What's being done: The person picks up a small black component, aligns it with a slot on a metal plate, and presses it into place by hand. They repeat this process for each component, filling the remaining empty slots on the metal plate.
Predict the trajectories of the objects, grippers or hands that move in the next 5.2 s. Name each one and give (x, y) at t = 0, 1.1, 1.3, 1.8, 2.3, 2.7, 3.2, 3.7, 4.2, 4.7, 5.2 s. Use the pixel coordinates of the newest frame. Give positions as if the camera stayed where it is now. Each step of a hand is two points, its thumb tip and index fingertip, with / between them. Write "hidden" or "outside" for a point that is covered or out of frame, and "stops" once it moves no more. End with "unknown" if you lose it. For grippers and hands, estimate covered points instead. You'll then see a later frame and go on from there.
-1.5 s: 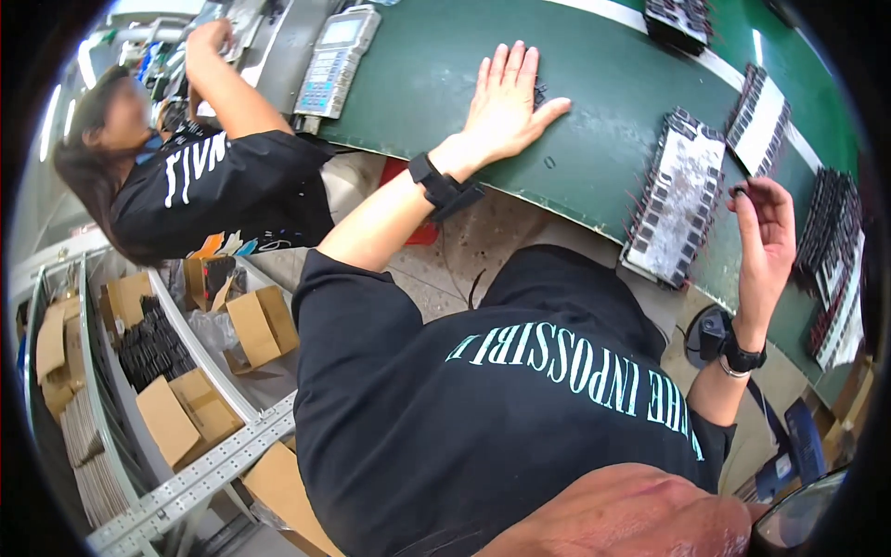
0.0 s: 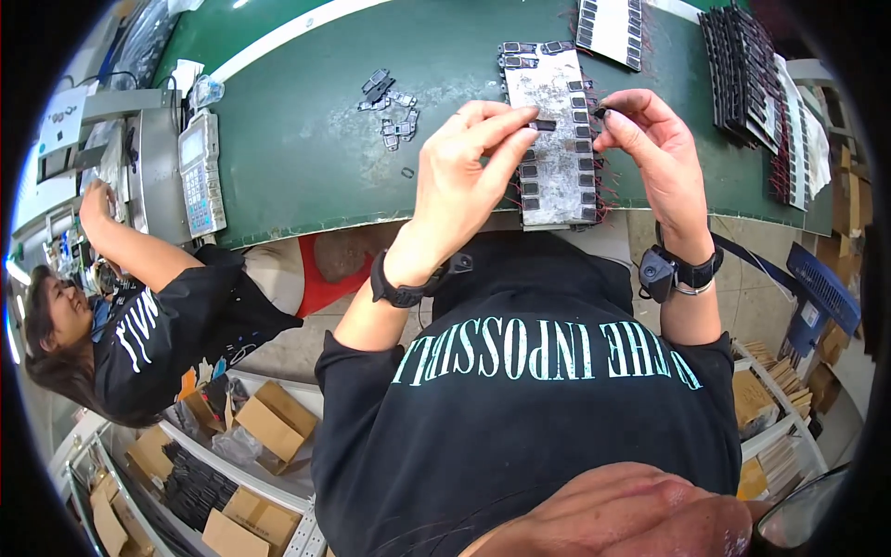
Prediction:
black plastic housing: (542, 125) (530, 126) (533, 125) (540, 115) (568, 53) (565, 46) (567, 46) (560, 57) stops
small black wired component: (601, 114) (534, 127) (536, 126) (543, 116) (569, 54) (566, 48) (568, 47) hidden hidden hidden hidden
black plastic housing: hidden hidden hidden hidden hidden hidden hidden hidden (409, 125) (464, 121) (535, 114)
small black wired component: hidden hidden hidden hidden hidden hidden hidden hidden (590, 82) (587, 133) (553, 137)
left hand: (521, 136)/(524, 110) (537, 140)/(530, 115) (539, 141)/(532, 119) (529, 122)/(531, 112) (515, 111)/(501, 77) (521, 137)/(528, 116) (510, 142)/(518, 125) (364, 129)/(361, 115) (400, 133)/(395, 112) (455, 132)/(459, 111) (520, 116)/(524, 96)
right hand: (610, 118)/(598, 102) (551, 126)/(542, 111) (553, 127)/(543, 110) (556, 122)/(549, 106) (582, 52)/(582, 47) (583, 47)/(575, 26) (578, 54)/(562, 30) (597, 83)/(586, 69) (604, 88)/(602, 71) (607, 134)/(589, 115) (572, 144)/(560, 120)

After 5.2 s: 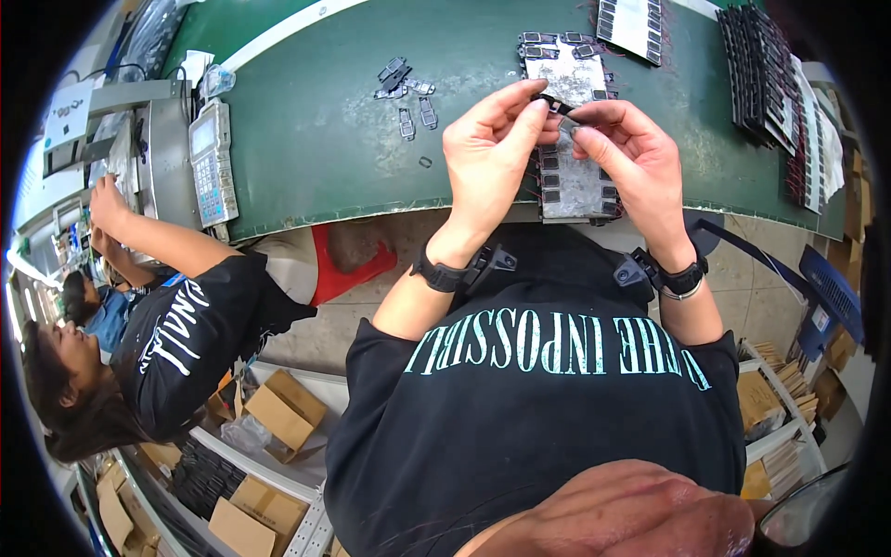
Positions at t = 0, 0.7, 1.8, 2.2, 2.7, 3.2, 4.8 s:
black plastic housing: (550, 103) (558, 108) (556, 120) (553, 117) (560, 127) (544, 123) (558, 97)
small black wired component: (568, 125) (563, 109) (558, 121) (556, 118) (562, 128) (546, 124) (560, 99)
left hand: (535, 104)/(539, 85) (543, 112)/(545, 101) (544, 124)/(548, 113) (542, 127)/(541, 118) (551, 136)/(548, 126) (529, 124)/(528, 116) (536, 111)/(529, 91)
right hand: (587, 133)/(575, 109) (580, 119)/(575, 98) (571, 123)/(570, 114) (570, 118)/(569, 105) (572, 135)/(567, 122) (560, 124)/(547, 114) (582, 105)/(570, 83)

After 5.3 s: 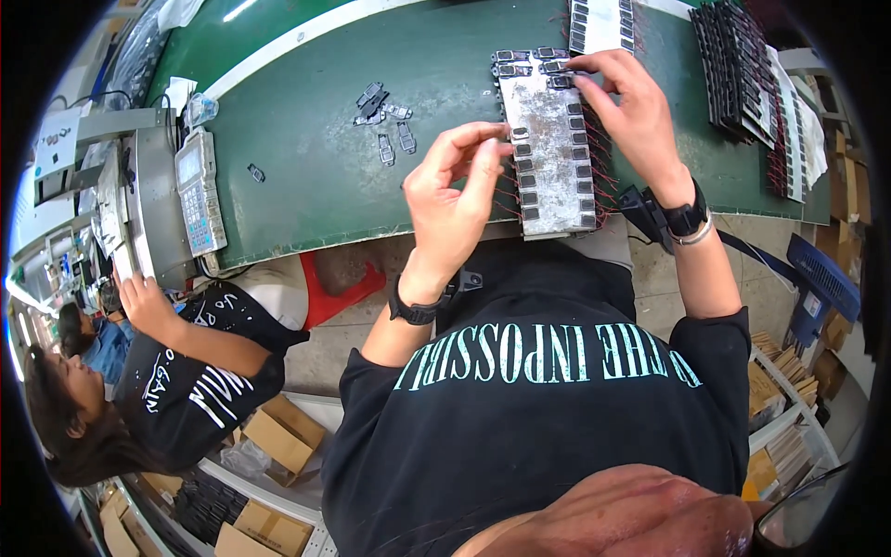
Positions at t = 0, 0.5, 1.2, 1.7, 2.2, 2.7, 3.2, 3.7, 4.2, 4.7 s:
black plastic housing: (386, 149) (424, 176) (559, 200) (561, 189) (531, 159) (546, 172) (554, 179) (580, 151) (579, 85) (590, 105)
small black wired component: hidden (613, 154) (566, 193) (564, 181) (534, 155) (550, 165) (557, 171) (578, 150) (577, 89) hidden
black plastic housing: (405, 138) (405, 138) (405, 138) (405, 138) (405, 138) (405, 138) (405, 138) (405, 138) (405, 138) (424, 128)
left hand: (485, 143)/(487, 126) (418, 189)/(406, 179) (541, 201)/(538, 182) (548, 195)/(551, 169) (518, 165)/(528, 145) (533, 168)/(535, 130) (551, 183)/(554, 145) (552, 173)/(539, 123) (525, 148)/(506, 103) (422, 140)/(411, 134)
right hand: (585, 86)/(582, 69) (617, 158)/(617, 147) (583, 211)/(576, 191) (583, 192)/(575, 176) (556, 157)/(549, 145) (564, 164)/(551, 145) (575, 177)/(562, 155) (595, 156)/(589, 135) (592, 91)/(589, 77) (616, 125)/(614, 111)

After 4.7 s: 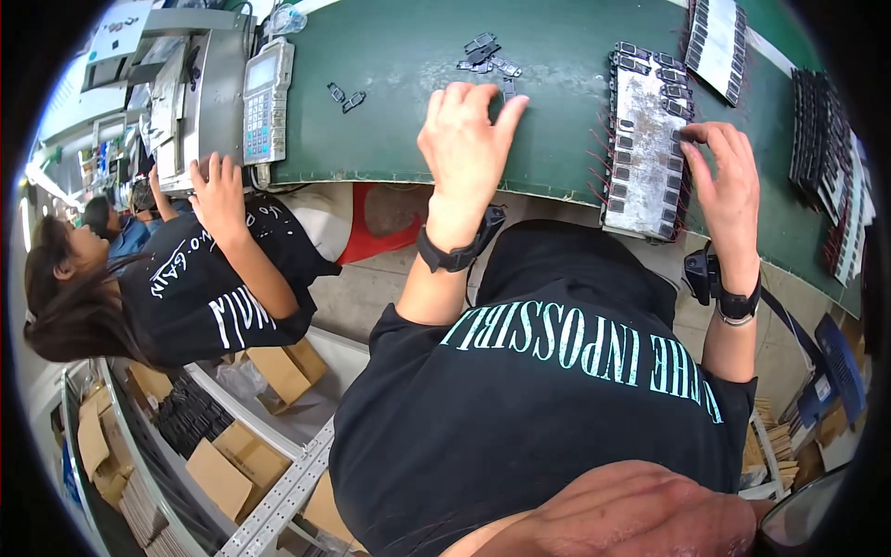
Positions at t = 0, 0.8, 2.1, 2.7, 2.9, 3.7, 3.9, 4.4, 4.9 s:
black plastic housing: (508, 92) (622, 142) (625, 150) (636, 154) (639, 156) (627, 162) (652, 144) (663, 127) (682, 153)
small black wired component: (685, 136) (639, 152) (637, 156) (642, 159) (646, 159) (631, 163) (656, 146) (668, 129) hidden
left hand: (503, 103)/(494, 94) (627, 167)/(633, 137) (623, 162)/(616, 112) (620, 149)/(619, 95) (622, 157)/(632, 132) (621, 171)/(621, 142) (625, 154)/(624, 120) (612, 157)/(620, 143) (488, 84)/(495, 70)
right hand: (692, 147)/(693, 134) (655, 165)/(654, 147) (648, 167)/(644, 149) (655, 164)/(644, 150) (661, 166)/(645, 148) (641, 174)/(646, 155) (672, 159)/(678, 143) (683, 139)/(685, 126) (702, 173)/(702, 158)

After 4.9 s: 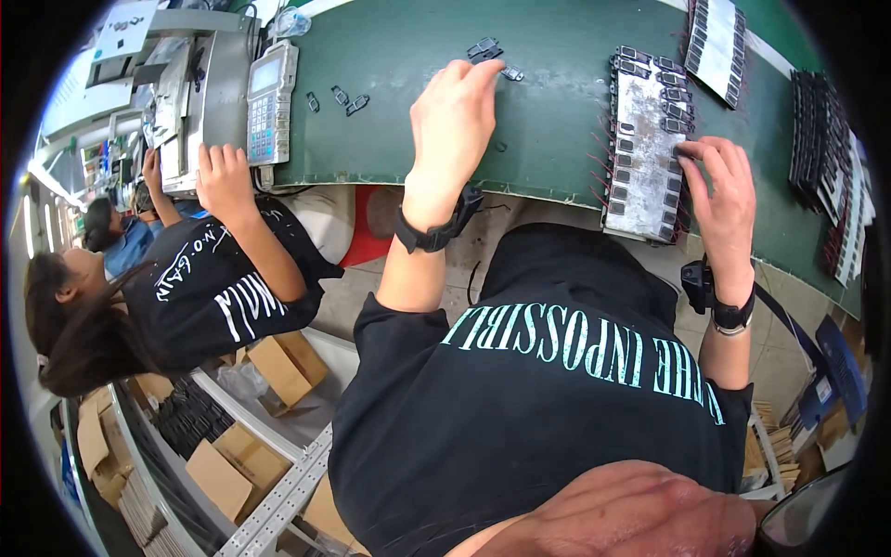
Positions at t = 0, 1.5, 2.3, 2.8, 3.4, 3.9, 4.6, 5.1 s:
black plastic housing: (496, 67) (638, 177) (643, 174) (648, 170) (657, 184) (676, 172) (680, 173) hidden
small black wired component: (681, 150) (642, 179) (646, 176) (651, 172) (659, 185) (676, 173) hidden hidden
black plastic housing: hidden (487, 77) (487, 77) (487, 77) (487, 77) (487, 77) (488, 80) (561, 123)
right hand: (691, 161)/(690, 146) (656, 188)/(657, 174) (655, 191)/(658, 172) (660, 188)/(664, 172) (665, 200)/(668, 184) (693, 181)/(694, 170) (688, 206)/(688, 190) (693, 210)/(698, 197)

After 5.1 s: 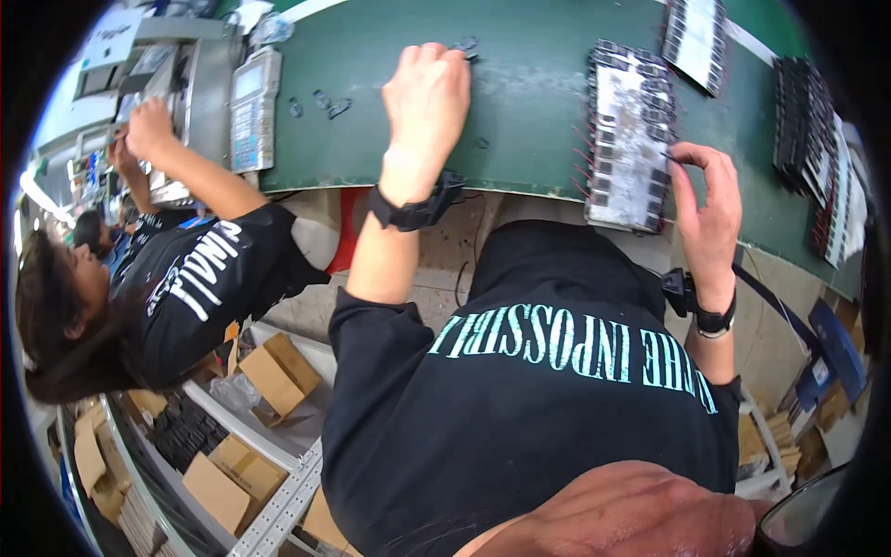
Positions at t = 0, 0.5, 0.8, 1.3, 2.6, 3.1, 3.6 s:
black plastic housing: (534, 97) (617, 149) (621, 146) (614, 149) (618, 147) (623, 153) (628, 152)
small black wired component: (667, 156) (627, 148) (629, 142) (618, 150) (621, 147) (626, 154) (630, 153)
left hand: (470, 68)/(465, 55) (614, 149)/(622, 136) (612, 162)/(618, 133) (602, 158)/(615, 136) (606, 151)/(614, 132) (611, 158)/(619, 139) (616, 161)/(622, 143)
right hand: (675, 171)/(678, 156) (641, 154)/(637, 134) (643, 148)/(639, 129) (634, 154)/(631, 144) (633, 156)/(629, 142) (637, 156)/(632, 145) (638, 155)/(636, 139)

